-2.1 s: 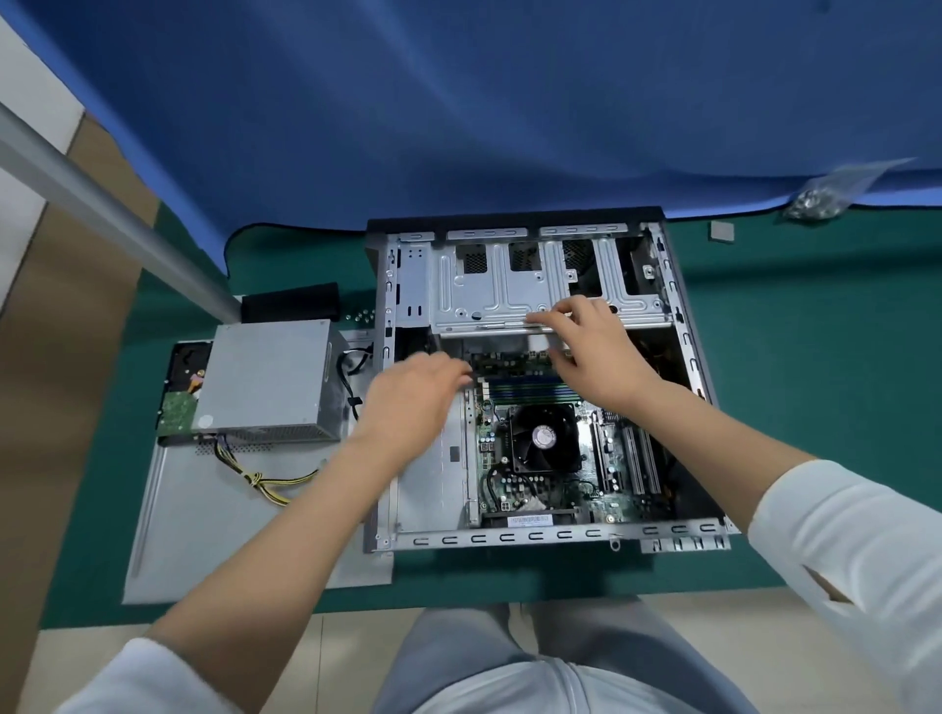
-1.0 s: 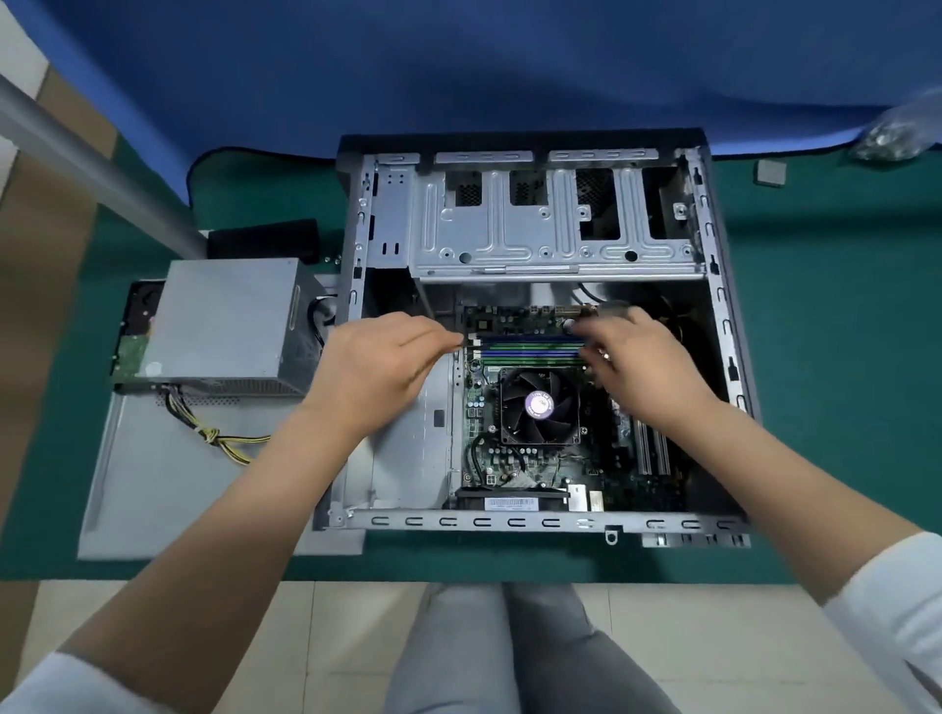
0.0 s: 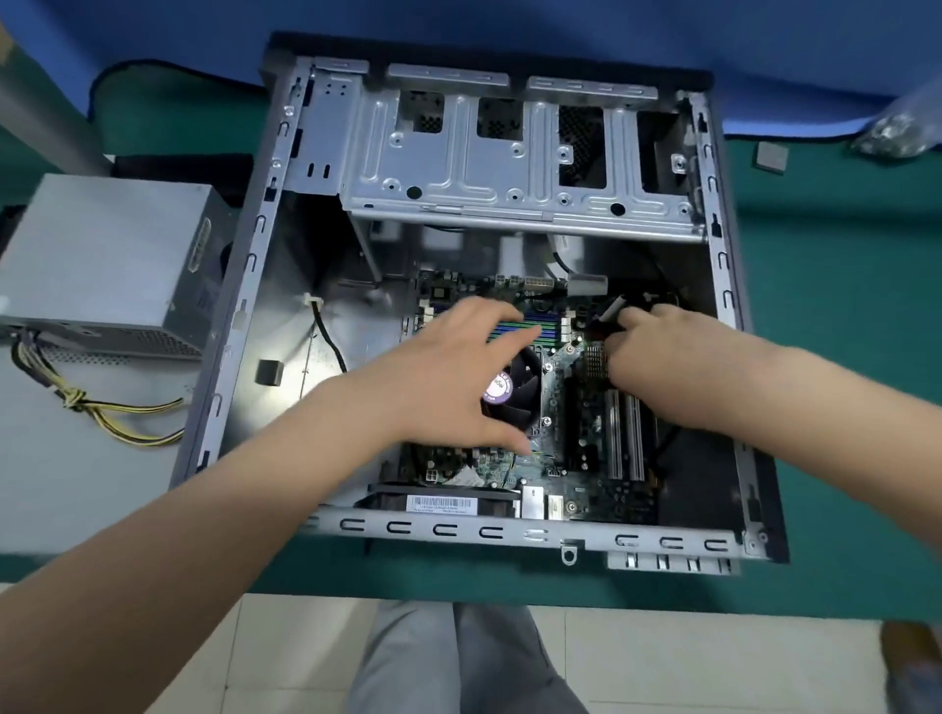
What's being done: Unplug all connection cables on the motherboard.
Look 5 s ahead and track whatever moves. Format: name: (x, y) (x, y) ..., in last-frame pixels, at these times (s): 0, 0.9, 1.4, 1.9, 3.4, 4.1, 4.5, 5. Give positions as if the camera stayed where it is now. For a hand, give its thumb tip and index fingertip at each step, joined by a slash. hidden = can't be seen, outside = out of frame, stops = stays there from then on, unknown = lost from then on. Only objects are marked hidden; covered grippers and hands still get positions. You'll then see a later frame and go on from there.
black cable with orange connector: hidden (718, 357) (716, 363) (711, 357) (708, 355) (656, 378) (662, 384) (666, 381)
left hand: (534, 445)/(539, 317) (517, 441)/(538, 323) (515, 444)/(539, 326) (516, 442)/(539, 325) (515, 444)/(538, 328) (658, 468)/(635, 441) (650, 464)/(633, 459) (656, 460)/(630, 458)
right hand: (644, 361)/(624, 377) (641, 452)/(637, 462) (636, 444)/(620, 431) (630, 439)/(615, 438) (630, 438)/(622, 441) (712, 359)/(660, 323) (707, 347)/(713, 270) (724, 316)/(729, 280)

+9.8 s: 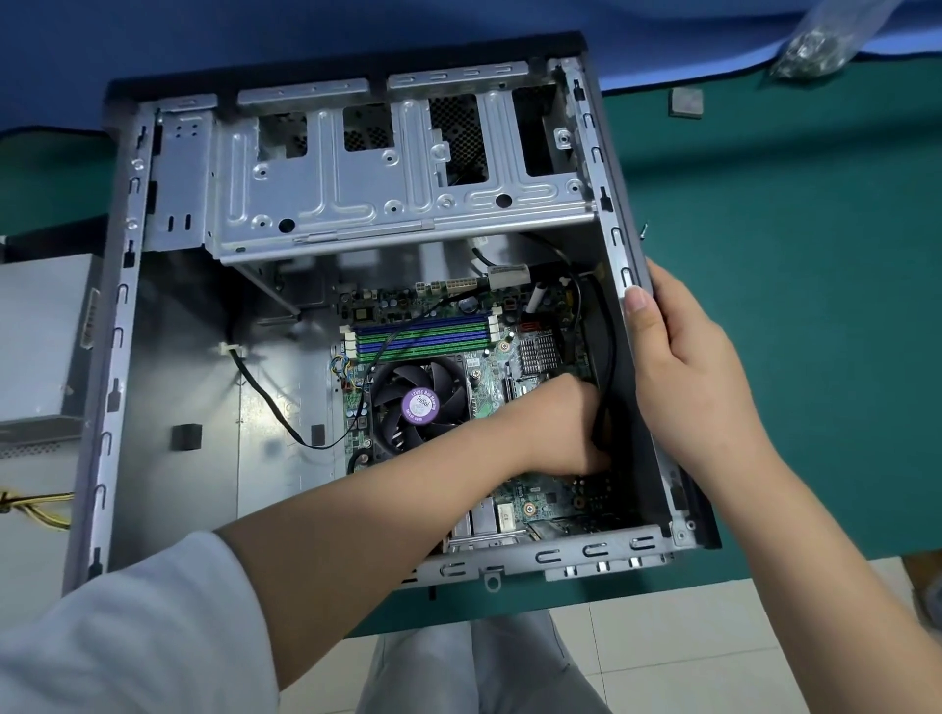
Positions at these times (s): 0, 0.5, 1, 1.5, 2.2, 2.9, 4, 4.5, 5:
black cable with orange connector: (611, 361) (607, 358) (612, 359) (579, 357) (518, 374) (532, 378) (534, 403) (537, 399) (542, 380)
left hand: (606, 438)/(586, 438) (601, 441)/(582, 441) (606, 450)/(586, 446) (564, 433)/(554, 438) (504, 277)/(519, 293) (507, 329)/(497, 323) (558, 276)/(561, 276) (560, 281)/(567, 275) (564, 290)/(569, 279)
right hand: (637, 292)/(622, 248) (637, 289)/(621, 249) (637, 289)/(621, 245) (631, 298)/(631, 247) (538, 363)/(542, 369) (546, 368)/(548, 375) (564, 386)/(563, 399) (567, 384)/(564, 395) (575, 359)/(571, 369)

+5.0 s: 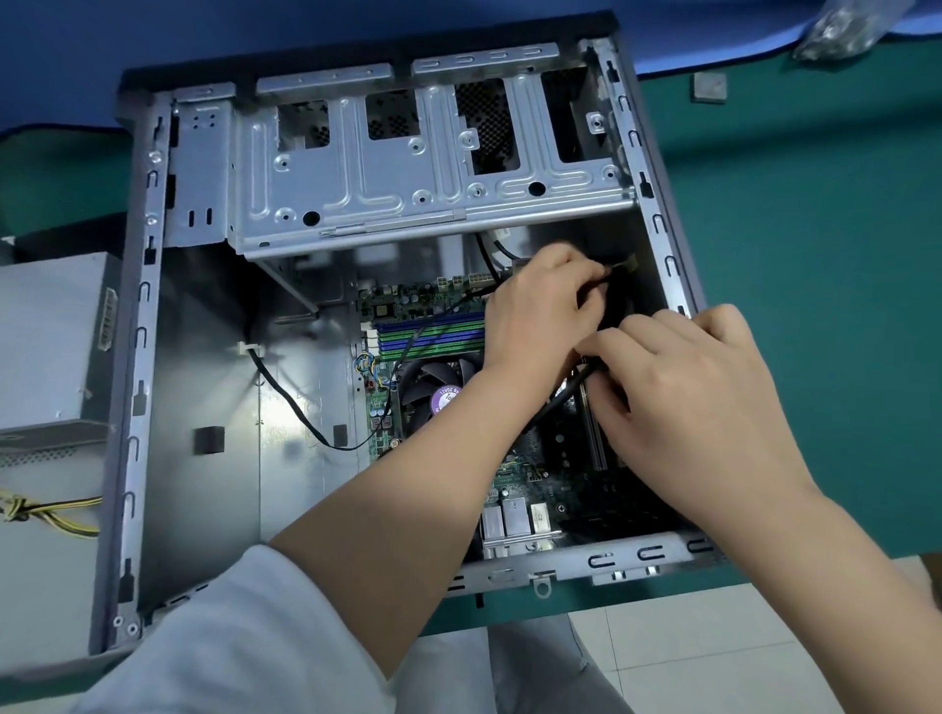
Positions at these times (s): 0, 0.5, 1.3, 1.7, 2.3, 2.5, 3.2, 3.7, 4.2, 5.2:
black cable with orange connector: (580, 377) (587, 356) (522, 299) (526, 323) (525, 296) (522, 276) (498, 245) (449, 160) (480, 164) (316, 124)
left hand: (595, 282)/(599, 271) (583, 265)/(592, 266) (513, 351)/(526, 300) (385, 209)/(410, 194) (468, 141)/(490, 122) (471, 147)/(488, 118) (469, 107)/(459, 83) (345, 88)/(369, 87) (479, 122)/(435, 106) (429, 115)/(424, 122)
right hand: (616, 354)/(609, 364) (617, 341)/(615, 345) (525, 338)/(514, 360) (534, 345)/(530, 376) (520, 318)/(506, 338) (518, 296)/(496, 317) (518, 273)/(506, 264) (558, 290)/(556, 249) (564, 269)/(548, 259) (554, 296)/(543, 263)

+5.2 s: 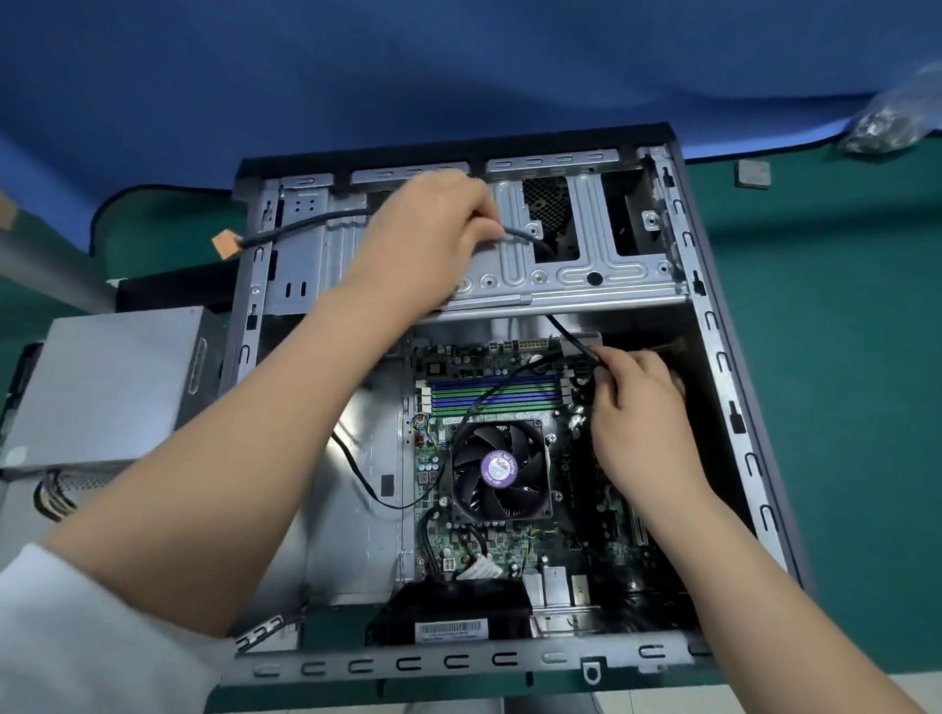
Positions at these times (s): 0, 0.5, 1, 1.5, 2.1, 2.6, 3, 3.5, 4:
black cable with orange connector: (397, 210) (365, 239) (373, 241) stops
black SATA cable with white label: hidden hidden hidden (606, 380) (596, 390) (587, 398) hidden hidden hidden
left hand: (500, 211)/(493, 214) (443, 215)/(439, 224) (610, 395)/(643, 347) (589, 430)/(571, 423) (608, 402)/(599, 355) (560, 432)/(555, 391) (563, 433)/(551, 393) (556, 435)/(547, 395) (571, 435)/(555, 387)
right hand: (603, 373)/(591, 339) (609, 382)/(596, 339) (679, 399)/(636, 373) (721, 412)/(665, 380) (589, 411)/(600, 410) (602, 370)/(609, 394) (603, 384)/(595, 374) (591, 393)/(587, 386) (612, 378)/(604, 378)

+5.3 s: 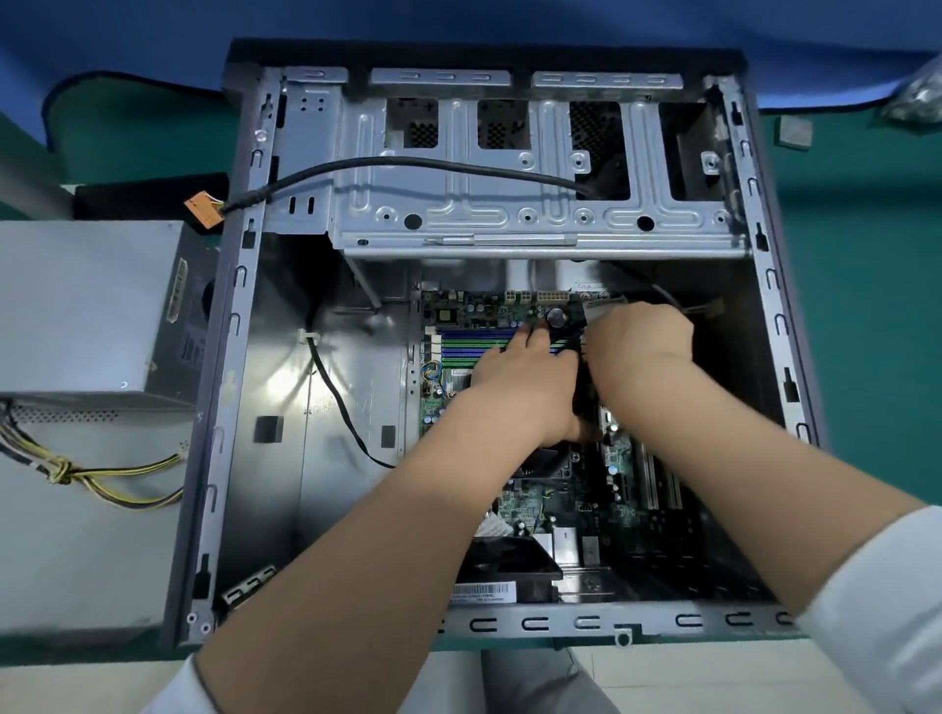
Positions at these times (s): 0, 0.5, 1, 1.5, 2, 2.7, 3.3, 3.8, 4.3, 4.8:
black SATA cable with white label: hidden hidden hidden hidden hidden hidden hidden hidden (673, 372) (604, 456)
left hand: (597, 427)/(569, 350) (596, 428)/(574, 354) (594, 432)/(569, 355) (598, 434)/(571, 354) (595, 432)/(571, 357) (596, 432)/(572, 357) (592, 431)/(573, 358) (594, 426)/(571, 357) (647, 314)/(657, 338) (634, 441)/(613, 429)
right hand: (619, 340)/(611, 338) (645, 334)/(632, 333) (618, 353)/(610, 340) (624, 336)/(615, 334) (638, 330)/(632, 329) (637, 329)/(632, 325) (635, 328)/(627, 325) (644, 341)/(636, 339) (659, 370)/(623, 386) (651, 374)/(647, 353)

